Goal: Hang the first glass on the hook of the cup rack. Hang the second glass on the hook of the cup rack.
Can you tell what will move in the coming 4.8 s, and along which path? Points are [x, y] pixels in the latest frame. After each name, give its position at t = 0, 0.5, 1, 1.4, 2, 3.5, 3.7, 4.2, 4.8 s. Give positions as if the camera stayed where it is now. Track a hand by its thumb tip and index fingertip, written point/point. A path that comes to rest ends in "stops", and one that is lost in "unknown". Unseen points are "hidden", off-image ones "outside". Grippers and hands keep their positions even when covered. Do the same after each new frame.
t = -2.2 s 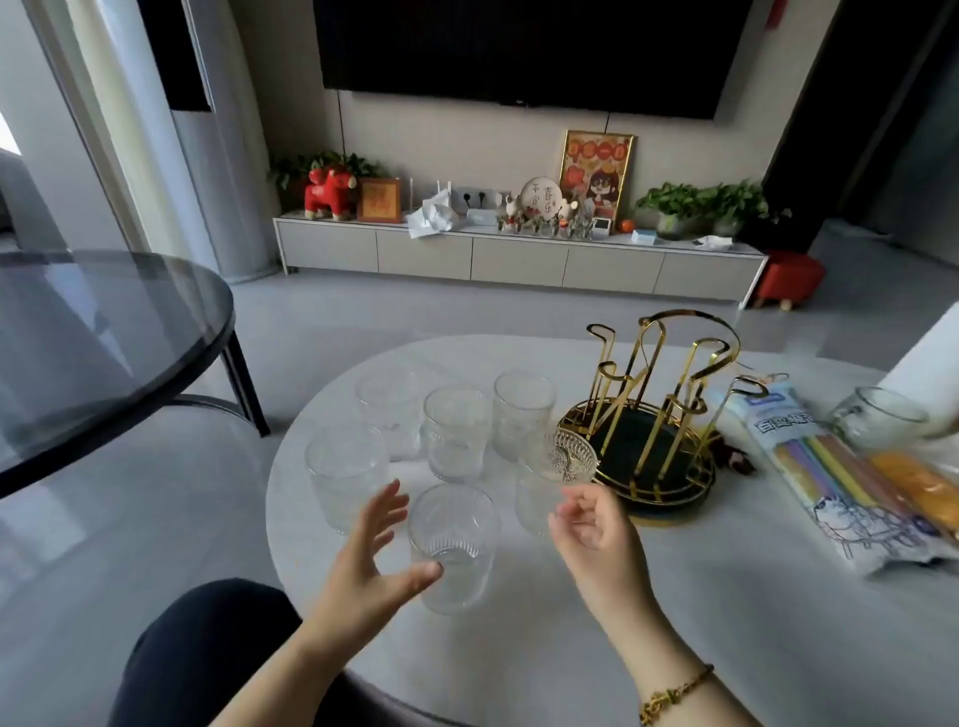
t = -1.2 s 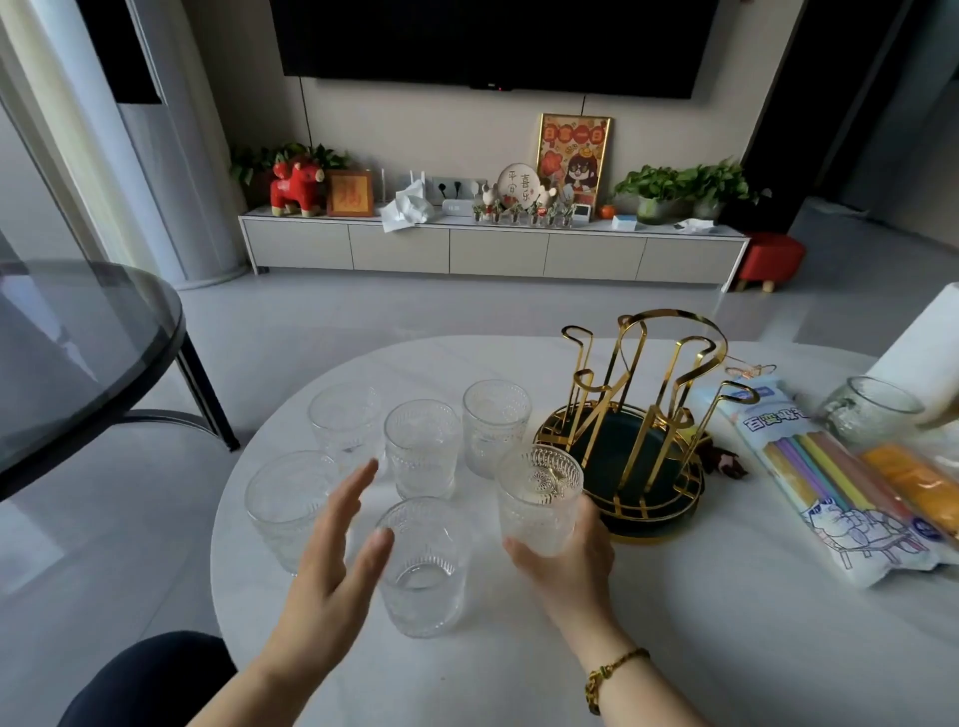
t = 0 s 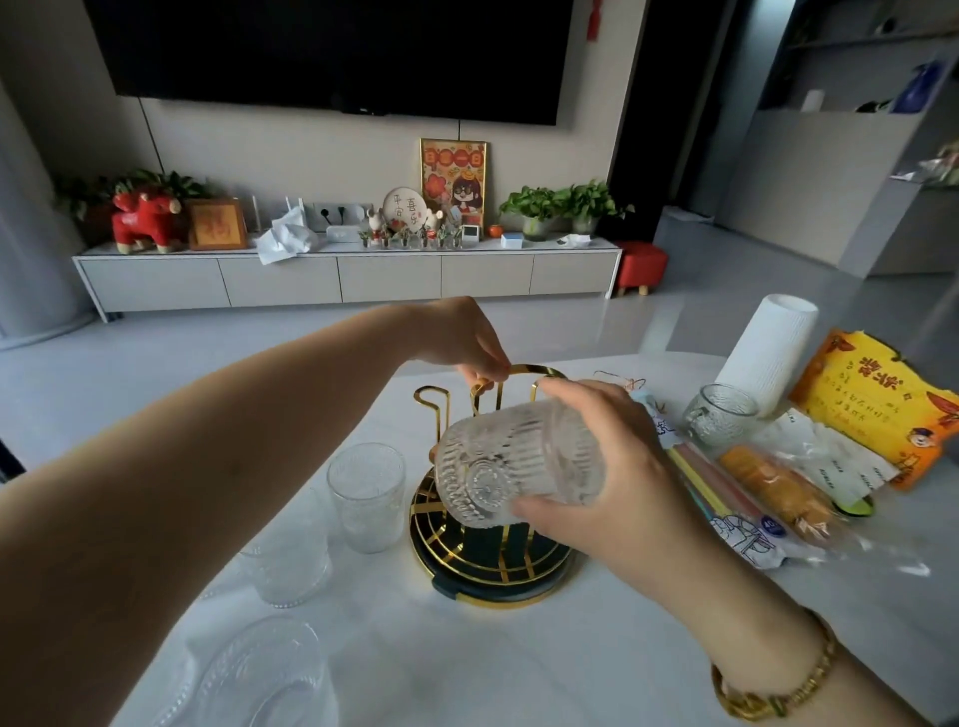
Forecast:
clear ribbed glass: [517, 463] [448, 480] [437, 497] [436, 495] [449, 491] stops
clear ribbed glass: [267, 687] [267, 687] [267, 687] [267, 687] [292, 688] [427, 353] [418, 374] [426, 413] [447, 407]
left hand: [505, 378]/[514, 378] [508, 378]/[510, 373] [505, 378]/[510, 369] [470, 385]/[485, 365] outside [313, 670]/[322, 671] [312, 667]/[321, 669] [315, 658]/[325, 649] [318, 657]/[330, 641]
right hand: [500, 512]/[521, 386] [419, 487]/[434, 397] [409, 494]/[425, 418] [413, 498]/[421, 425] outside/[326, 622] [413, 372]/[412, 289] [395, 390]/[396, 314] [411, 430]/[415, 357] [431, 430]/[436, 367]

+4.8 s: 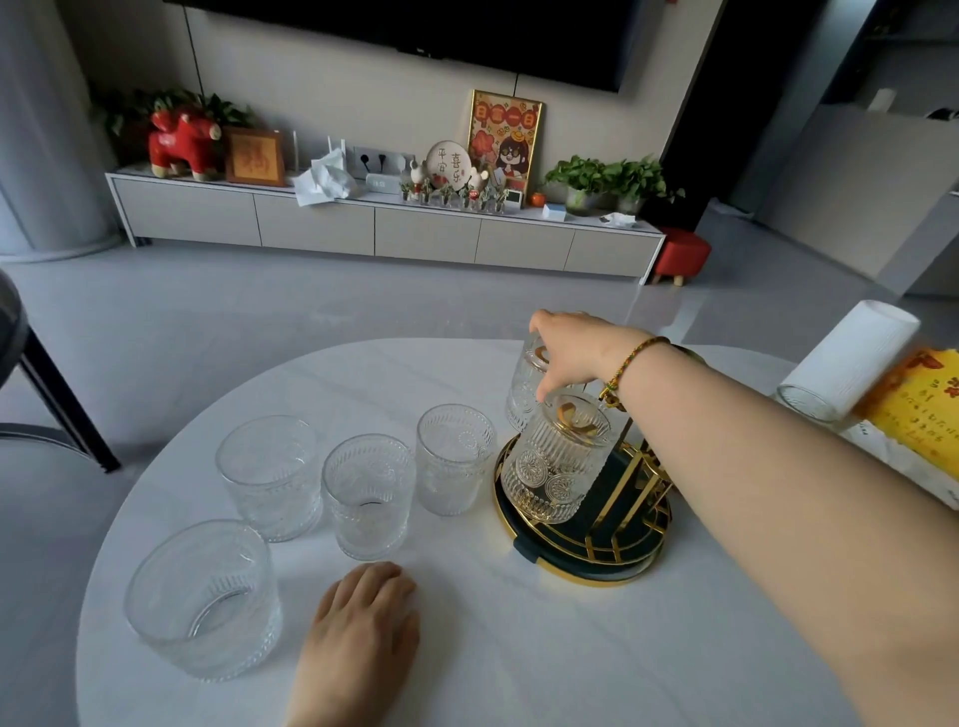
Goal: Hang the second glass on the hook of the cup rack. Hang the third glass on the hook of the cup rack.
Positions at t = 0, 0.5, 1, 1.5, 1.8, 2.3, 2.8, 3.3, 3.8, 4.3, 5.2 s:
clear ribbed glass: [205, 598] [205, 598] [205, 598] [205, 598] [216, 580] [346, 623] [860, 371] [720, 284] [632, 321] [603, 361] [606, 362]
left hand: [414, 615]/[415, 599] [411, 612]/[413, 599] [400, 675]/[403, 663] outside/[124, 684] outside/[137, 676] [248, 711]/[167, 641] [589, 420]/[595, 373] [620, 373]/[647, 334] [616, 383]/[647, 336] [617, 397]/[642, 340] [626, 410]/[639, 334]
right hand: [530, 400]/[533, 334] [515, 398]/[519, 319] [465, 409]/[465, 361] [219, 673]/[279, 553] [163, 669]/[240, 542] outside/[360, 570] [841, 418]/[841, 322] [699, 300]/[720, 252] [633, 338]/[619, 269] [590, 369]/[576, 326] [590, 344]/[592, 281]

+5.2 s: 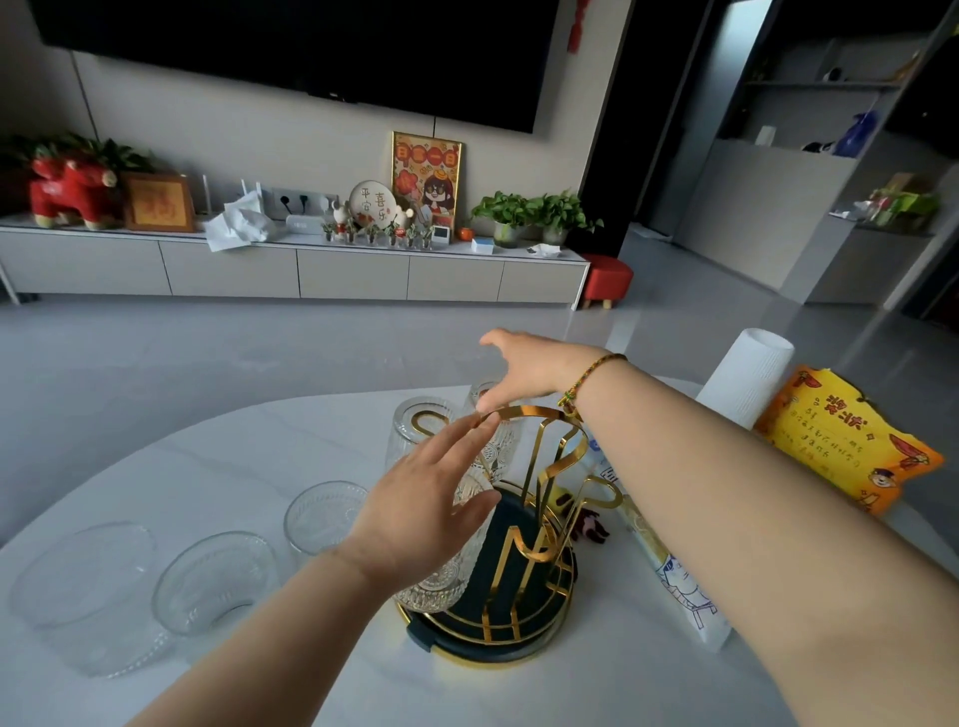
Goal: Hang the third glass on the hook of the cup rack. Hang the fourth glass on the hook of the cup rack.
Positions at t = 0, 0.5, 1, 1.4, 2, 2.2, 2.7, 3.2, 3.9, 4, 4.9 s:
clear ribbed glass: [220, 594] [220, 594] [220, 594] [224, 592] [313, 643] [484, 623] [713, 379] [616, 394] [564, 429] [552, 436] [557, 448]
left hand: [498, 483]/[502, 402] outside outside outside outside [266, 618]/[290, 569] [506, 459]/[511, 381] [509, 451]/[534, 394] [501, 458]/[534, 395] [498, 460]/[534, 397] [498, 454]/[529, 388]
right hand: [473, 405]/[477, 336] [354, 446]/[339, 437] [200, 697]/[285, 596] [173, 650]/[285, 565] outside/[357, 588] outside/[494, 548] [686, 405]/[750, 361] [602, 406]/[632, 339] [551, 454]/[554, 375] [547, 466]/[547, 394] [580, 458]/[580, 382]

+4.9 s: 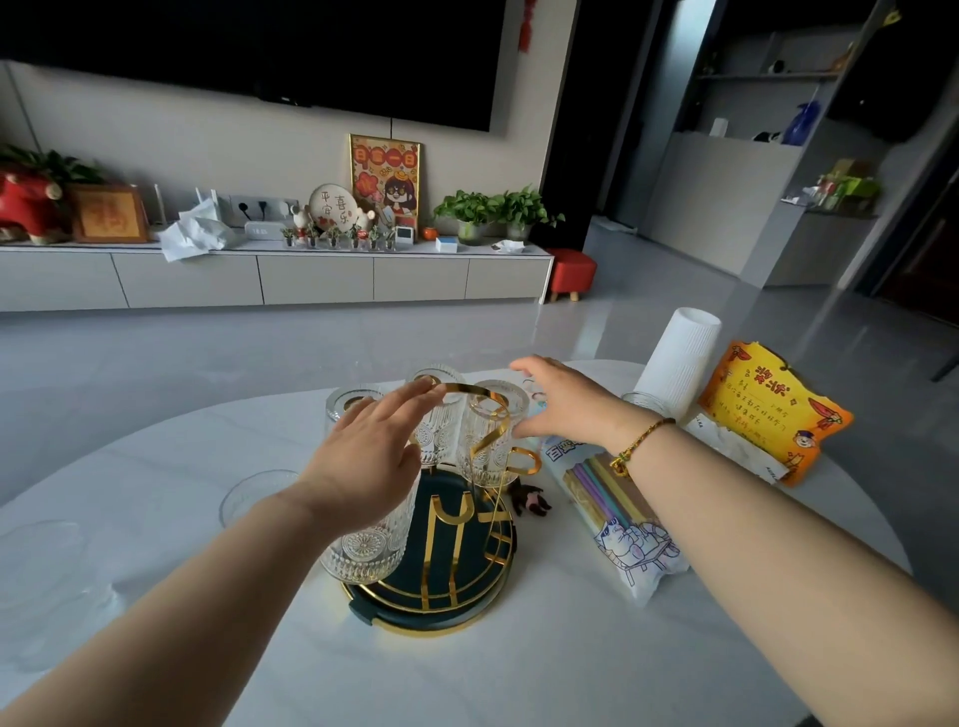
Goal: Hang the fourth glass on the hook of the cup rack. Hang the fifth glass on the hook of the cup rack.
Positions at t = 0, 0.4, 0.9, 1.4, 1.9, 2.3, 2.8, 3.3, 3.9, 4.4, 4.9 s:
clear ribbed glass: [259, 504] [259, 504] [259, 504] [272, 515] [220, 540] [467, 498] [594, 427] [538, 466] [515, 501] [520, 499] [520, 494]
left hand: [415, 429]/[442, 365] [282, 615]/[300, 560] outside/[117, 701] outside/[134, 696] outside/[135, 711] [242, 541]/[264, 497] [446, 417]/[460, 367] [436, 423]/[456, 366] [435, 426]/[454, 366] [436, 430]/[455, 369] [430, 421]/[450, 376]
right hand: [504, 431]/[506, 361] [450, 472]/[443, 470] [238, 647]/[280, 577] [229, 561]/[300, 511] [157, 615]/[240, 536] [413, 572]/[472, 480] [637, 463]/[600, 374] [550, 434]/[495, 412] [523, 492]/[470, 462] [522, 504]/[467, 462] [525, 511]/[471, 472]

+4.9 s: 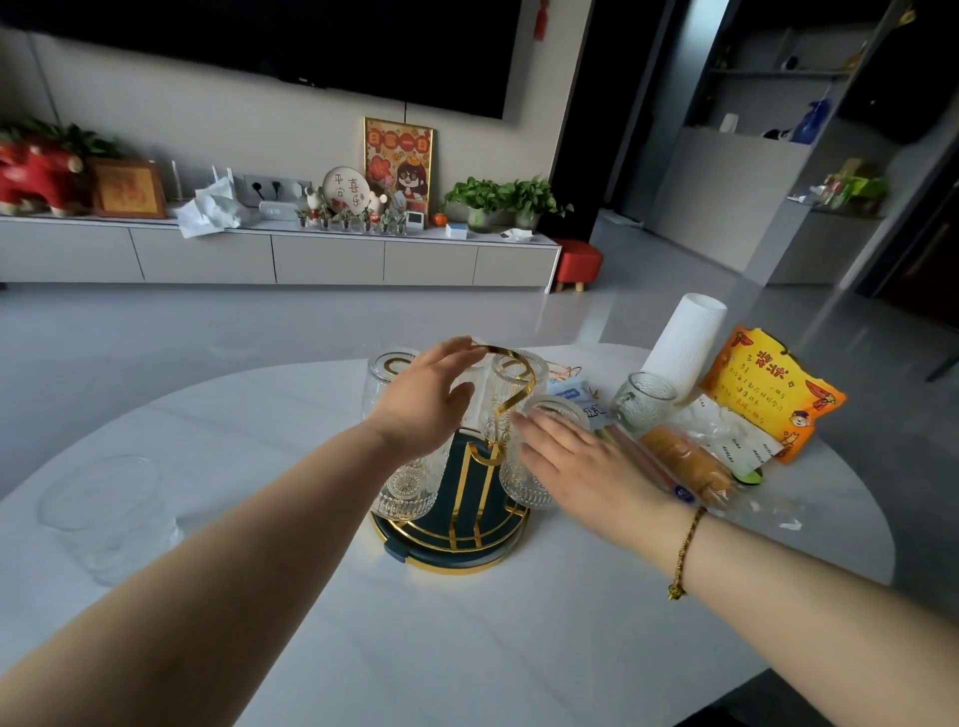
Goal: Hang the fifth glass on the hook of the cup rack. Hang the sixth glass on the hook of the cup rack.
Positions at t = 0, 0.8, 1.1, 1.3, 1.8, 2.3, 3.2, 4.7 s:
clear ribbed glass: [111, 519] [111, 519] [119, 519] [119, 512] [189, 536] [499, 492] [499, 437] [469, 496]
left hand: [468, 375]/[485, 337] [68, 698]/[45, 648] [51, 708]/[61, 692] [50, 713]/[45, 715] [59, 711]/[46, 680] [295, 593]/[280, 551] [305, 611]/[283, 584] [301, 610]/[291, 575]
right hand: [550, 456]/[501, 423] [143, 569]/[205, 480] [83, 602]/[164, 502] [79, 580]/[162, 502] [160, 611]/[220, 511] [504, 580]/[542, 469] [489, 450]/[488, 364] [473, 484]/[475, 466]

